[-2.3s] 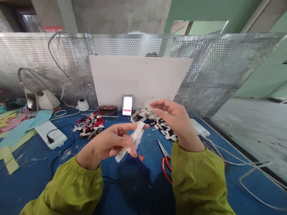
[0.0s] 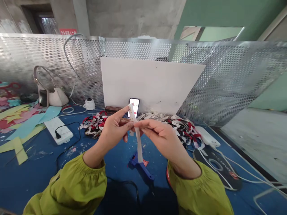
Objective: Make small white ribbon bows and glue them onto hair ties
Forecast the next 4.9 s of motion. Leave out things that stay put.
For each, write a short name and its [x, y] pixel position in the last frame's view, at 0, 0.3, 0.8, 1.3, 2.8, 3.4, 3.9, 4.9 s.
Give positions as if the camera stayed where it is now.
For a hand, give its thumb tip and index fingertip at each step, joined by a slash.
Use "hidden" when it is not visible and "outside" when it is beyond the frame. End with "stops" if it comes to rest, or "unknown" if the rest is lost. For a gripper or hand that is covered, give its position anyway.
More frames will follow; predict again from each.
white ribbon: [135, 124] [137, 127] [141, 125] [142, 121] [138, 121] [138, 119] [137, 120] [144, 122]
left hand: [140, 122]/[132, 105] [142, 125]/[136, 107] [146, 131]/[141, 114] [140, 134]/[146, 120] [143, 128]/[141, 113] [138, 130]/[139, 116] [136, 129]/[138, 115] [148, 135]/[148, 120]
right hand: [141, 127]/[134, 127] [139, 131]/[134, 135] [142, 122]/[138, 125] [141, 124]/[144, 115] [142, 121]/[142, 125] [140, 125]/[138, 131] [140, 126]/[133, 125] [140, 128]/[139, 119]

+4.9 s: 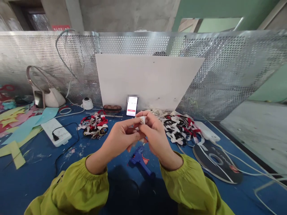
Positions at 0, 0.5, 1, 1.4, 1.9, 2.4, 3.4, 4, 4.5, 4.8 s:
white ribbon: [143, 121] [135, 119] [136, 120] [139, 123] [135, 122] [141, 122] [146, 124] [148, 124] [137, 119] [134, 120]
left hand: [147, 134]/[147, 118] [137, 124]/[137, 110] [142, 125]/[137, 113] [142, 122]/[144, 121] [132, 112]/[142, 120] [139, 119]/[142, 114] [144, 122]/[140, 130] [145, 127]/[146, 129] [136, 122]/[131, 125] [134, 120]/[129, 124]
right hand: [138, 127]/[137, 118] [136, 122]/[137, 127] [146, 118]/[148, 131] [141, 121]/[143, 128] [132, 128]/[139, 134] [145, 113]/[147, 120] [145, 114]/[151, 123] [144, 112]/[151, 122] [143, 114]/[142, 112] [142, 116]/[142, 118]

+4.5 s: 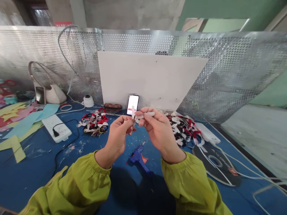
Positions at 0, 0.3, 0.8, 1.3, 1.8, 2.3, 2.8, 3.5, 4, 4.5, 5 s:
left hand: [136, 120]/[131, 123] [134, 118]/[129, 122] [134, 118]/[131, 122] [135, 123]/[135, 126] [132, 124]/[135, 124] [132, 122]/[134, 125] [132, 121]/[135, 122] [134, 120]/[134, 122] [135, 120]/[135, 123] [137, 115]/[134, 118] [137, 115]/[132, 122]
right hand: [144, 113]/[142, 111] [143, 114]/[142, 116] [142, 115]/[142, 118] [137, 119]/[134, 120] [140, 118]/[139, 119] [138, 120]/[135, 122] [138, 121]/[133, 119] [141, 121]/[137, 121] [140, 123]/[137, 117] [142, 115]/[144, 115] [140, 116]/[139, 116]

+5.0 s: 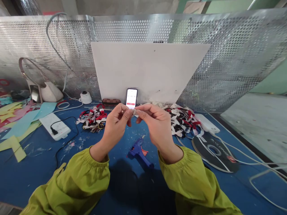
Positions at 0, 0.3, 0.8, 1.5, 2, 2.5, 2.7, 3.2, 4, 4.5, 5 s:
white ribbon: [135, 112] [136, 111] [136, 109] [135, 110] [134, 112] [135, 114] [135, 113] [135, 119] [131, 115] [125, 116] [127, 116]
left hand: [134, 109]/[129, 116] [131, 108]/[131, 117] [127, 106]/[126, 115] [140, 113]/[137, 114] [133, 111]/[133, 117] [132, 110]/[132, 117] [132, 107]/[133, 116] [138, 111]/[137, 118] [132, 112]/[126, 119] [131, 107]/[122, 116] [131, 111]/[127, 116]
right hand: [137, 110]/[137, 110] [142, 107]/[142, 108] [147, 103]/[148, 103] [139, 109]/[138, 114] [139, 111]/[139, 115] [140, 110]/[142, 115] [140, 109]/[141, 112] [138, 109]/[137, 112] [131, 119]/[135, 125] [128, 121]/[129, 125] [122, 121]/[124, 128]

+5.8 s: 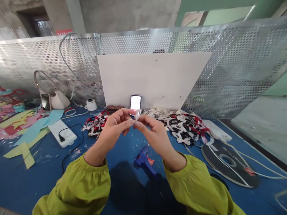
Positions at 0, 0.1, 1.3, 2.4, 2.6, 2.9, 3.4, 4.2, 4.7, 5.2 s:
white ribbon: [137, 116] [138, 118] [139, 117] [138, 122] [138, 122] [139, 119] [138, 122] [139, 123] [138, 123] [138, 127]
left hand: [136, 119]/[136, 114] [135, 119]/[136, 115] [134, 121]/[134, 112] [135, 124]/[131, 129] [135, 125]/[130, 130] [135, 120]/[131, 126] [135, 120]/[129, 124] [134, 119]/[127, 124] [136, 116]/[129, 125] [136, 116]/[129, 125]
right hand: [134, 122]/[134, 125] [131, 125]/[132, 125] [137, 119]/[138, 121] [132, 123]/[137, 128] [132, 123]/[137, 128] [134, 120]/[137, 123] [142, 118]/[143, 119] [144, 119]/[146, 121] [143, 118]/[147, 127] [140, 120]/[147, 125]

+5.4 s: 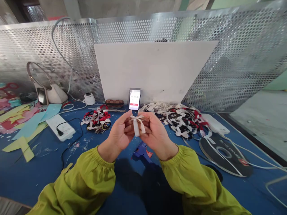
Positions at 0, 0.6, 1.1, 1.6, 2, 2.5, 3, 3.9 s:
white ribbon: [136, 121] [134, 116] [136, 119] [136, 117] [136, 115] [134, 116] [132, 115] [137, 116]
left hand: [133, 110]/[125, 121] [139, 111]/[129, 117] [144, 119]/[131, 119] [143, 121]/[130, 118] [140, 116]/[132, 115] [138, 114]/[129, 116] [137, 109]/[127, 113] [134, 111]/[130, 115]
right hand: [139, 114]/[146, 119] [138, 112]/[147, 121] [141, 113]/[150, 118] [141, 111]/[147, 117] [137, 118]/[143, 117] [131, 120]/[135, 115] [133, 120]/[138, 112] [140, 113]/[145, 117]

